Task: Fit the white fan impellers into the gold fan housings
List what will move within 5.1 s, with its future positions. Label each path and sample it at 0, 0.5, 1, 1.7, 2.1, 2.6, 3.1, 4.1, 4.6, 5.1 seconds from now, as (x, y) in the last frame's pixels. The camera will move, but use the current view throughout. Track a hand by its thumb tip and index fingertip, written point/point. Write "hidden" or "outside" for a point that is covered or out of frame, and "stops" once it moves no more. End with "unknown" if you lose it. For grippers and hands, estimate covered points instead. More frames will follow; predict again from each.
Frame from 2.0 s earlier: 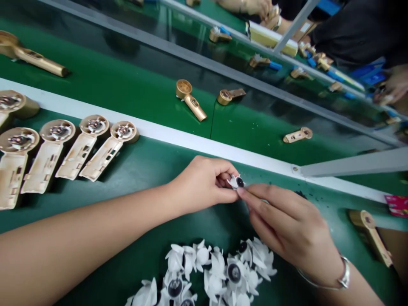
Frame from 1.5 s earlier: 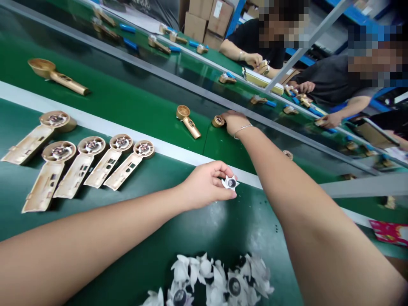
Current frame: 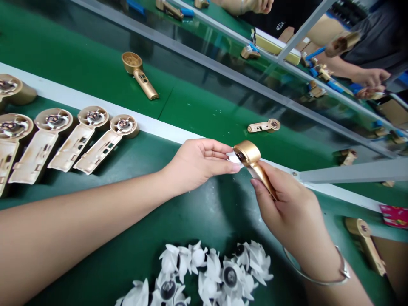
white fan impeller: hidden hidden hidden (238, 213) (241, 182) (242, 182) (239, 175) (236, 156) (237, 163) (243, 170)
gold fan housing: (254, 165) (251, 172) (267, 132) (240, 119) stops
gold fan housing: (264, 126) (264, 126) (264, 126) (264, 126) (264, 126) (264, 126) (264, 126) (256, 75) (273, 199) (256, 194)
left hand: (245, 171)/(235, 153) (248, 177)/(237, 148) (244, 270)/(247, 244) (251, 216)/(250, 212) (251, 182)/(246, 177) (251, 195)/(248, 176) (250, 192)/(243, 174) (248, 165)/(234, 155) (250, 181)/(244, 164) (254, 194)/(250, 164)
right hand: (256, 184)/(250, 161) (257, 192)/(249, 172) (265, 143)/(278, 133) (292, 219)/(283, 212) (280, 203)/(276, 204) (253, 182)/(250, 185) (255, 202)/(244, 189) (265, 97)/(289, 46) (285, 191)/(285, 161) (259, 191)/(266, 161)

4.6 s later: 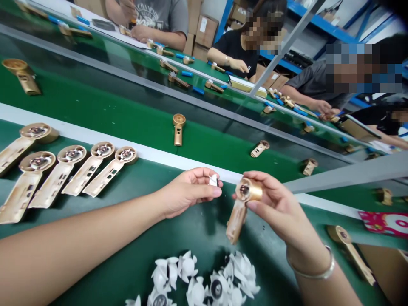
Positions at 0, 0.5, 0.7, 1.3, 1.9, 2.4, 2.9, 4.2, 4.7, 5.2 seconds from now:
white fan impeller: (214, 180) (218, 185) (217, 188) hidden hidden hidden hidden hidden hidden hidden
white fan impeller: (187, 266) (187, 266) (187, 266) (197, 241) (204, 223) (222, 207) (223, 205) hidden (205, 166) (210, 170)
gold fan housing: (241, 207) (218, 200) (217, 197) (227, 159) (147, 132) stops
gold fan housing: (260, 149) (260, 149) (260, 149) (260, 149) (260, 149) (260, 149) (260, 149) hidden (219, 176) (219, 183)
left hand: (222, 193)/(219, 181) (225, 203)/(223, 181) (224, 204)/(223, 185) (190, 297)/(208, 242) (219, 246)/(214, 223) (233, 219)/(232, 208) (232, 224)/(226, 202) unknown
right hand: (248, 199)/(247, 177) (231, 201)/(232, 177) (232, 205)/(231, 178) (221, 152)/(225, 143) (273, 236)/(267, 233) (257, 219)/(256, 224) (232, 207)/(229, 212) unknown

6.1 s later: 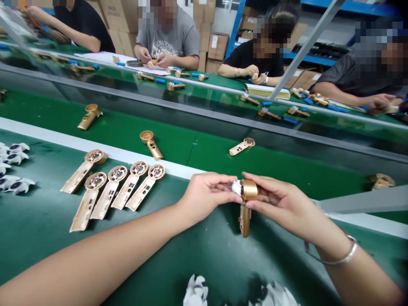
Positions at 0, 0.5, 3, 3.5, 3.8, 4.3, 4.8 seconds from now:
gold fan housing: (247, 202) (245, 202) hidden (249, 155) (232, 155) (232, 150) (244, 148)
gold fan housing: (242, 146) (242, 146) (242, 146) (242, 146) (242, 146) (172, 120) (205, 148)

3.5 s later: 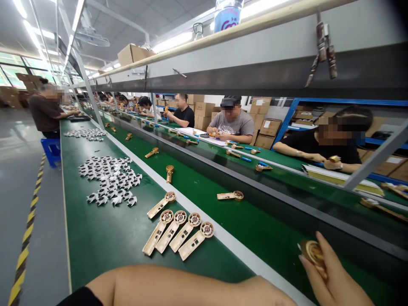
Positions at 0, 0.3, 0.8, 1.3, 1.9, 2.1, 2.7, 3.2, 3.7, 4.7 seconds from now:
white fan impeller: hidden hidden hidden hidden hidden outside outside outside outside (314, 304)
gold fan housing: (316, 258) (292, 248) (290, 240) (282, 231) (210, 191) stops
gold fan housing: (230, 196) (230, 196) (240, 191) (268, 231) (237, 269) stops
gold fan housing: outside outside outside outside outside outside outside outside outside (356, 292)
right hand: (303, 259)/(312, 235) (293, 253)/(303, 243) (291, 252)/(298, 240) (305, 249)/(307, 241) unknown

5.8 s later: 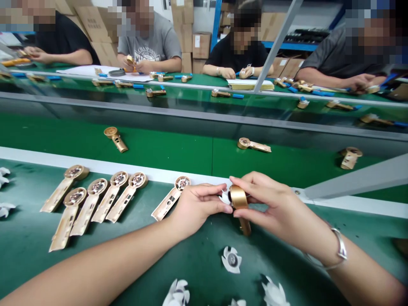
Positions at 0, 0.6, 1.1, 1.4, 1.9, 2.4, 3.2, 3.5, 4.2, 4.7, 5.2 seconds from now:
white fan impeller: (231, 259) (231, 259) (231, 259) (235, 254) (229, 211) (231, 212) (231, 202) (223, 193) (224, 186) (226, 191) (226, 193)
gold fan housing: (240, 207) (247, 217) (214, 153) (101, 136) stops
gold fan housing: (254, 145) (254, 145) (254, 145) (254, 145) (254, 145) (254, 145) (254, 145) (178, 141) (245, 197) (232, 202) (227, 206)
left hand: (234, 208)/(229, 189) (235, 213)/(232, 181) (242, 298)/(251, 257) (241, 280)/(245, 259) (237, 228)/(236, 208) (239, 226)/(241, 203) (238, 210)/(235, 198) (230, 201)/(229, 190) (228, 194)/(222, 181) (232, 202)/(226, 186) (233, 205)/(225, 186)
right hand: (239, 210)/(225, 180) (237, 218)/(221, 185) (207, 146)/(215, 144) (273, 177)/(272, 181) (310, 249)/(302, 253) (238, 210)/(236, 217) (240, 191)/(230, 184) (176, 133)/(186, 127) (245, 199)/(242, 197) (240, 203)/(234, 197) unknown

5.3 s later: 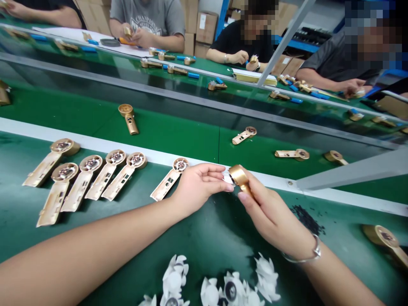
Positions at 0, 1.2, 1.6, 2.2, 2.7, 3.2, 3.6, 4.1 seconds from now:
gold fan housing: (170, 179) (170, 179) (153, 191) (115, 193) (70, 205) outside hidden hidden
gold fan housing: (242, 181) (177, 129) (69, 113) stops
gold fan housing: (244, 135) (244, 135) (219, 124) (130, 195) (86, 204) (17, 207) (14, 198) (14, 198)
gold fan housing: (292, 154) (292, 154) (292, 154) (292, 154) (292, 154) (292, 154) (216, 136) hidden
gold fan housing: (123, 176) (123, 176) (123, 176) (122, 174) (108, 164) (52, 161) (42, 152) (42, 152)
gold fan housing: (105, 174) (105, 174) (105, 174) (94, 171) (86, 168) (21, 164) hidden hidden
gold fan housing: (81, 183) (81, 183) (81, 183) (75, 180) (71, 177) hidden hidden hidden
gold fan housing: (56, 194) (56, 194) (56, 194) (37, 187) (4, 175) outside outside outside
gold fan housing: (49, 162) (49, 162) (49, 162) (49, 162) (35, 157) outside outside outside
left hand: (235, 187)/(227, 171) outside/(199, 252) (195, 183)/(193, 172) (127, 168)/(114, 142) (95, 183)/(79, 152) (34, 170)/(23, 151) (86, 181)/(76, 148) (73, 180)/(64, 147)
right hand: (241, 194)/(234, 169) (182, 132)/(190, 124) (211, 133)/(216, 129) (167, 189)/(167, 166) (125, 198)/(133, 160) (107, 178)/(105, 142) (218, 143)/(221, 137) (109, 173)/(110, 160)

